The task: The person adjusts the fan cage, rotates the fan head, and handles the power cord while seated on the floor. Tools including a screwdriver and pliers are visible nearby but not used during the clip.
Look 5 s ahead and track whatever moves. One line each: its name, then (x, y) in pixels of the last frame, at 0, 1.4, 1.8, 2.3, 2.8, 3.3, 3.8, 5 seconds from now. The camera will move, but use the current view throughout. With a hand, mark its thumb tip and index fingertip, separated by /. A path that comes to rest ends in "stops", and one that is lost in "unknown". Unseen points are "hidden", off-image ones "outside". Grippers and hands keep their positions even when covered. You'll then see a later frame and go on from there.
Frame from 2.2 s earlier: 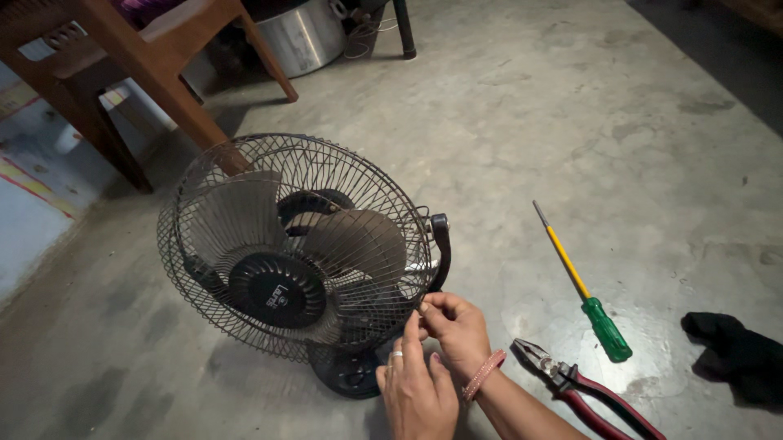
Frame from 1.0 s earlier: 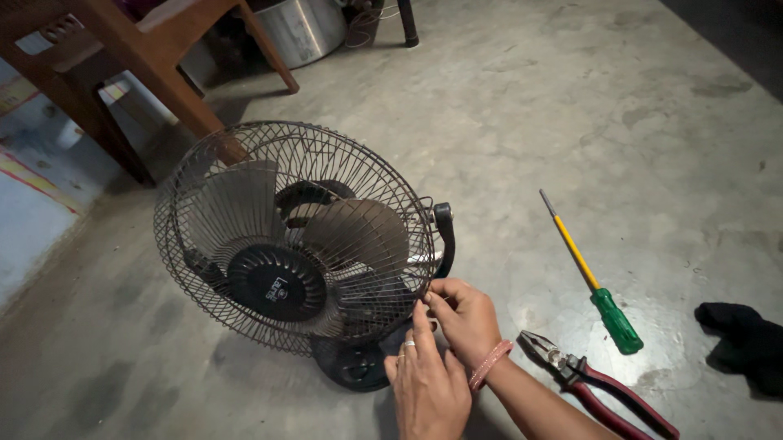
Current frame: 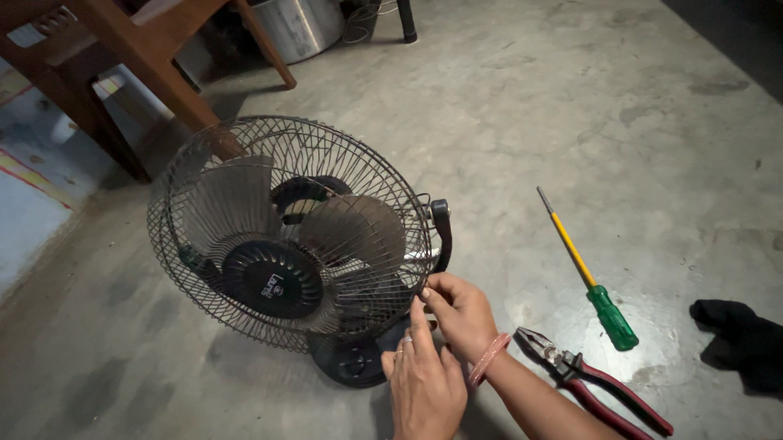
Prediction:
left hand: (448, 351)/(409, 301) (440, 343)/(416, 302) (431, 338)/(412, 301) (416, 331)/(418, 333) (412, 329)/(420, 337) (420, 334)/(416, 310) (424, 343)/(409, 304) (440, 348)/(410, 300)
right hand: (426, 290)/(420, 294) (432, 290)/(430, 291) (432, 301)/(430, 309) (430, 331)/(427, 333) (427, 340)/(427, 332) (434, 294)/(437, 298) (425, 292)/(422, 291) (424, 292)/(418, 294)

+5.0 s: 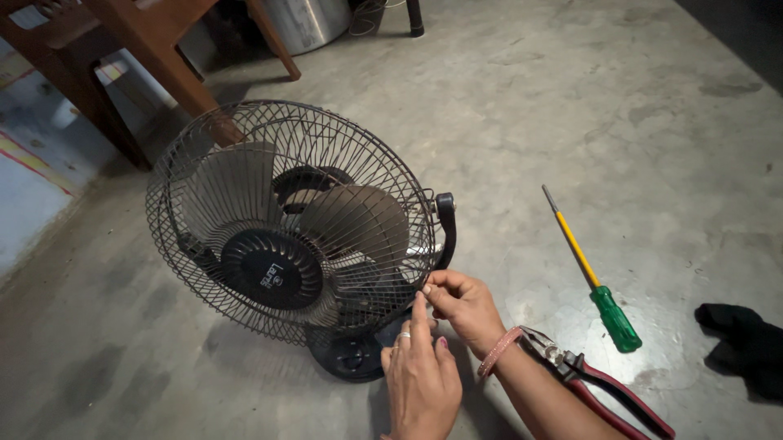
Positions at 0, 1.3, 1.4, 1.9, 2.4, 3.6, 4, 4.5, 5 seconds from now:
left hand: (443, 344)/(413, 296) (434, 343)/(412, 290) (432, 341)/(412, 290) (433, 335)/(414, 290) (446, 325)/(413, 290) (442, 316)/(419, 287) (438, 320)/(414, 288) (441, 320)/(414, 287) (445, 321)/(411, 288)

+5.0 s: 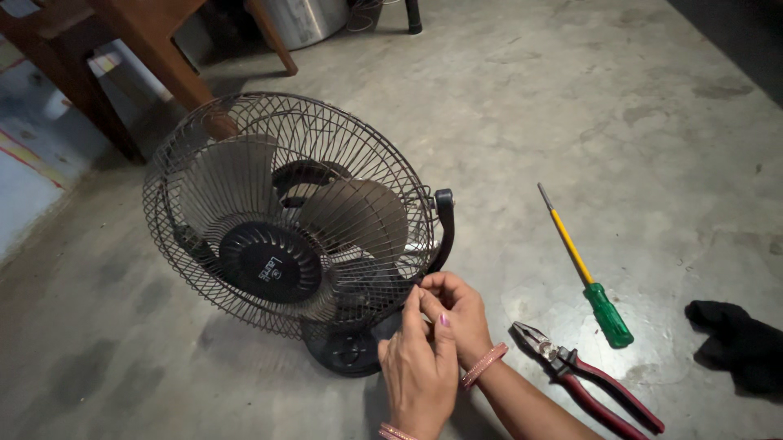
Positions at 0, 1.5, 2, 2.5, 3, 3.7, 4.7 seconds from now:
left hand: (445, 320)/(410, 287) (381, 344)/(396, 327) (362, 338)/(380, 321) (329, 352)/(354, 336) (318, 348)/(345, 331) (315, 343)/(349, 324) (319, 338)/(359, 326)

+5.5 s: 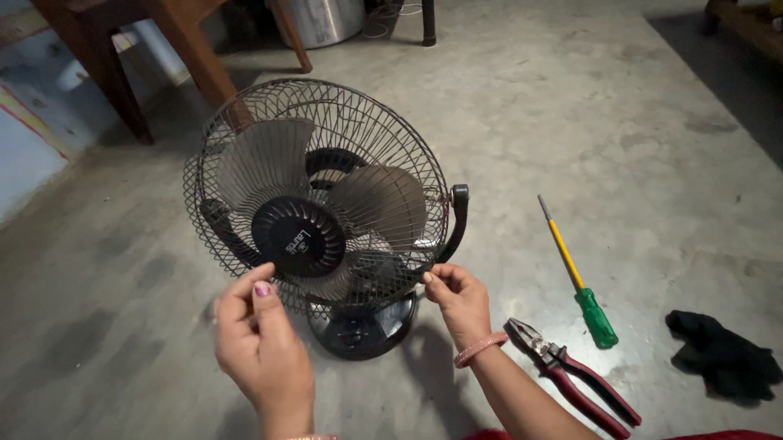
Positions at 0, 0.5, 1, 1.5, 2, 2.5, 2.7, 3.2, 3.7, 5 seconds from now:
left hand: (266, 287)/(268, 271) (290, 271)/(248, 241) (301, 273)/(267, 245) (298, 273)/(268, 246) (295, 272)/(268, 247) (292, 270)/(267, 245) (291, 269)/(268, 243) (287, 267)/(267, 243) (282, 273)/(265, 248) (237, 273)/(223, 246)
right hand: (428, 276)/(428, 273) (427, 276)/(428, 274) (426, 280)/(428, 275) (424, 278)/(426, 275) (425, 280)/(427, 276) (424, 278)/(427, 275) (424, 276)/(427, 275) (439, 285)/(442, 281) (444, 300)/(443, 295) (429, 263)/(452, 189)

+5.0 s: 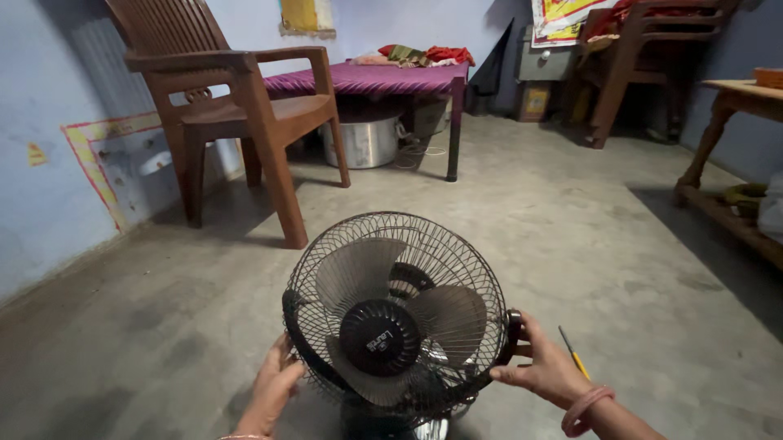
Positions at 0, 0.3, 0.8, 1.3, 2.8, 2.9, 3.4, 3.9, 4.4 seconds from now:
black table fan: (396, 318) (394, 317) (397, 322) (394, 332) (393, 332) (392, 332) stops
left hand: (299, 361)/(284, 333) (307, 344)/(286, 326) (312, 376)/(296, 340) (329, 422)/(273, 369) (337, 420)/(272, 373) (338, 421)/(272, 373) (337, 423)/(273, 371) (332, 414)/(262, 368) (325, 399)/(242, 353)
right hand: (489, 372)/(504, 309) (480, 377)/(518, 302) (483, 370)/(519, 294) (490, 354)/(491, 272) (478, 351)/(484, 272) (478, 350)/(483, 273) (479, 351)/(485, 272) (481, 353)/(490, 273) (490, 352)/(505, 276)

